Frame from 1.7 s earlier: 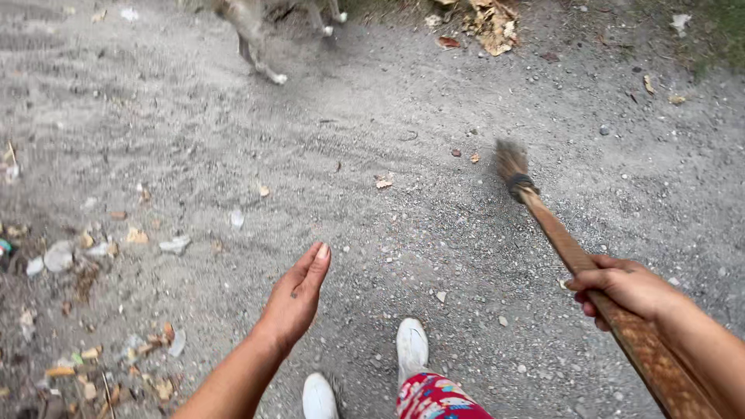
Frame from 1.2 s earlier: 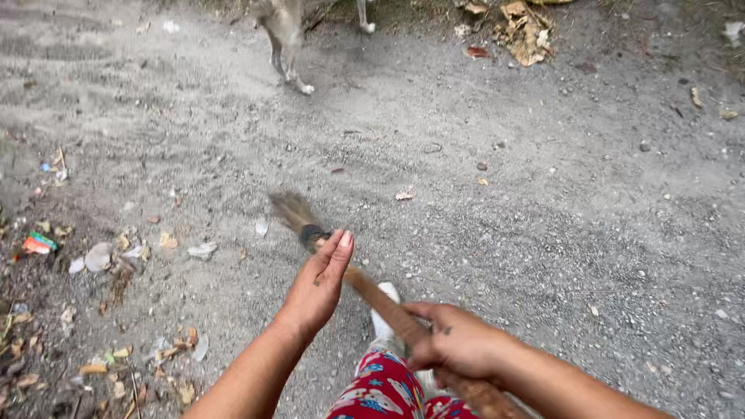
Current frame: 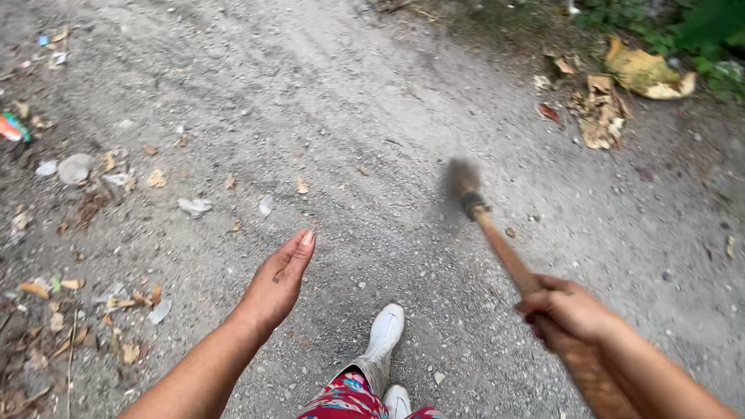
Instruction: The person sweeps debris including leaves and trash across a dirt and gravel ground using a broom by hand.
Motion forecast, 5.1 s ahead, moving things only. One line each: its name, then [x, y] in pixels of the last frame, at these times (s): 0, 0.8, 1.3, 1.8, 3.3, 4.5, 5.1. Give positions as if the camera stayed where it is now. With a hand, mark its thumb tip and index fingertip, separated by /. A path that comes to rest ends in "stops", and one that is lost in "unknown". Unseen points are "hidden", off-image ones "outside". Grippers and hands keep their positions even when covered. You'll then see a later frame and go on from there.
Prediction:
wooden-handled stick broom: [524, 279] [494, 173] [379, 149] [299, 136] [435, 76] [130, 33] [218, 55]
left hand: [311, 239]/[308, 231] [283, 197]/[275, 201] [295, 151]/[282, 163] [179, 157]/[184, 174] [543, 63]/[533, 111] [296, 16]/[319, 71] [237, 3]/[269, 67]
right hand: [514, 301]/[516, 285] [496, 190]/[494, 184] [398, 166]/[382, 151] [315, 146]/[308, 139] [422, 29]/[416, 72] [128, 3]/[135, 26] [209, 16]/[219, 73]

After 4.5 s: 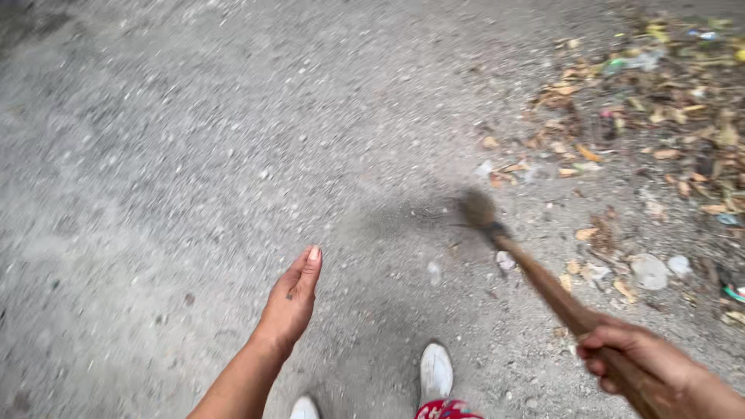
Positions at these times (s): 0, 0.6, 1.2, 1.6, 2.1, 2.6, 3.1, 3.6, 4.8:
wooden-handled stick broom: [565, 305] [432, 271] [643, 232] [392, 176] [560, 157] [499, 130] [653, 91] [666, 112] [590, 10]
dry fallen leaves: [658, 116] [658, 116] [668, 75] [612, 1] outside [717, 67] [717, 67] [724, 41] outside
left hand: [315, 252]/[312, 252] [362, 227]/[348, 223] [372, 133]/[364, 144] [376, 98]/[375, 111] [400, 76]/[400, 95] [425, 62]/[413, 86] [566, 14]/[545, 38] outside/[524, 23] outside
right hand: [583, 336]/[574, 327] [451, 304]/[437, 269] [627, 268]/[629, 264] [406, 202]/[403, 193] [557, 172]/[567, 173] [511, 142]/[503, 144] [683, 107]/[667, 114] [674, 120]/[664, 130] [594, 9]/[601, 28]

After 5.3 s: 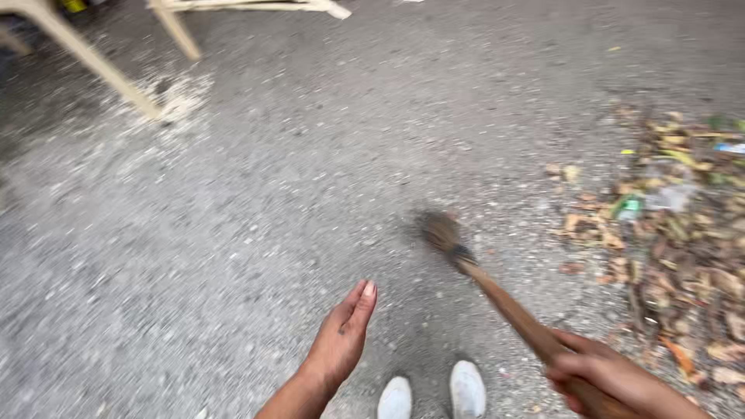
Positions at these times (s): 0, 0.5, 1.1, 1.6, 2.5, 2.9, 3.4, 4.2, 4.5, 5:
wooden-handled stick broom: [524, 324] [639, 284] [652, 279] [445, 192] [471, 179] [622, 240] [578, 174] [581, 93] [578, 125] [627, 73]
crushed green plastic bottle: [630, 208] [630, 208] [630, 208] [630, 208] [630, 208] [630, 208] [630, 208] outside outside outside
dry fallen leaves: [681, 244] [681, 244] [699, 178] [632, 158] [632, 158] [742, 133] outside stops
left hand: [370, 287]/[365, 285] [455, 241]/[437, 232] [408, 149]/[407, 157] [369, 121]/[374, 135] [393, 102]/[393, 120] [492, 96]/[481, 116] [583, 90]/[563, 110] [582, 13]/[573, 40] outside/[555, 17] outside/[574, 13]
right hand: [542, 361]/[541, 344] [651, 339]/[644, 304] [623, 296]/[630, 284] [459, 232]/[467, 218] [476, 208]/[493, 208] [634, 265]/[633, 283] [583, 208]/[580, 199] [568, 110]/[584, 124] [567, 128]/[573, 145] [613, 82]/[625, 106]

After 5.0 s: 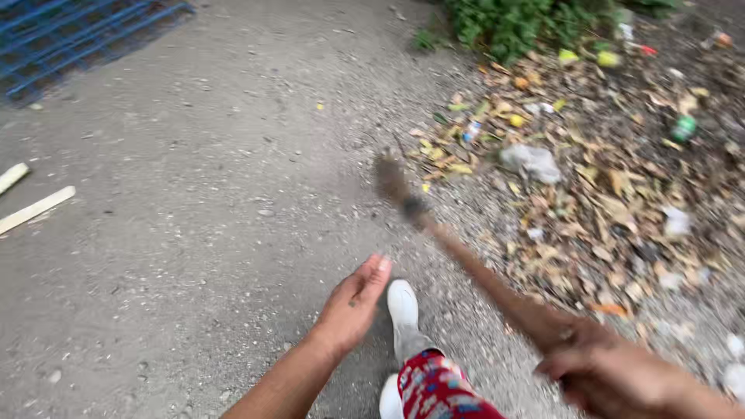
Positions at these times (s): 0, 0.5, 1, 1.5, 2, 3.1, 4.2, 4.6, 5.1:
wooden-handled stick broom: [501, 291] [563, 213] [366, 169] [465, 125] [392, 135] [507, 70] [422, 2] [517, 31] outside
blue and white wrapper: [470, 132] [475, 114] [480, 94] [480, 94] [480, 94] [480, 94] [480, 94] [544, 24] [636, 77]
dry fallen leaves: [588, 192] [586, 161] [520, 64] [495, 49] [505, 57] [542, 23] outside [590, 20] [613, 92]
left hand: [382, 267]/[375, 260] [371, 146]/[364, 160] [354, 85]/[357, 99] [287, 42]/[300, 61] [311, 20]/[320, 44] outside/[370, 6] outside outside outside
right hand: [552, 369]/[531, 320] [583, 247]/[586, 235] [390, 212]/[393, 190] [447, 162]/[476, 149] [388, 150]/[408, 158] [480, 86]/[514, 86] [402, 19]/[423, 27] [501, 34]/[521, 46] outside/[462, 9]

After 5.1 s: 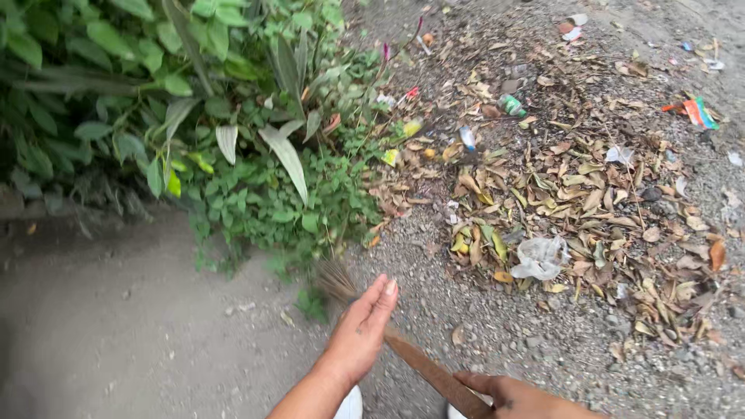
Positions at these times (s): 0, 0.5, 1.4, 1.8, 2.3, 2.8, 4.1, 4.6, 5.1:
wooden-handled stick broom: [419, 363] [492, 292] outside [310, 356] [324, 335] [398, 268] outside [653, 341] outside
crumpled clear plastic bag: [540, 257] [540, 257] [540, 257] [540, 257] [540, 257] [529, 168] [500, 99] stops
thin dark twig: hidden hidden outside outside outside outside outside [685, 260] [740, 306]
dry fallen leaves: [565, 204] [565, 204] [565, 204] [565, 204] [565, 204] [503, 117] [652, 156] [696, 140] [699, 134]
left hand: [395, 288]/[385, 276] [388, 232]/[402, 226] [344, 411]/[385, 393] [339, 247]/[380, 245] [376, 204]/[406, 213] [438, 196]/[456, 213] [644, 290]/[627, 290] outside/[736, 278] outside/[719, 242]
right hand: [480, 412]/[456, 371] [458, 367]/[497, 329] outside [260, 361]/[290, 372] [281, 329]/[309, 351] [353, 278]/[403, 281] outside [625, 373]/[639, 361] outside

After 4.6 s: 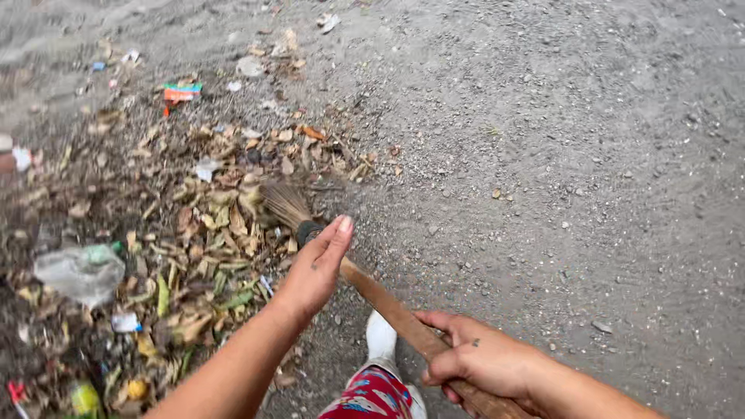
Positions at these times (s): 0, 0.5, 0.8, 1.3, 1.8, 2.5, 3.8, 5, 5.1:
wooden-handled stick broom: [396, 314] [498, 241] [425, 213] [544, 127] [486, 110] [389, 114] outside outside outside
thin dark twig: [320, 186] [355, 148] [355, 148] [355, 148] hidden hidden hidden hidden hidden
dry fallen leaves: [209, 221] [203, 210] [234, 176] [288, 136] [288, 136] [239, 98] [193, 244] stops
left hand: [347, 226]/[346, 217] [317, 213]/[314, 211] [351, 167]/[341, 169] [440, 107]/[414, 119] [424, 76]/[399, 89] [349, 53]/[336, 73] outside/[394, 3] outside outside
right hand: [427, 376]/[409, 317] [499, 261]/[500, 258] [462, 244]/[434, 221] [556, 140]/[546, 144] [514, 122]/[485, 114] [428, 121]/[400, 121] outside outside outside

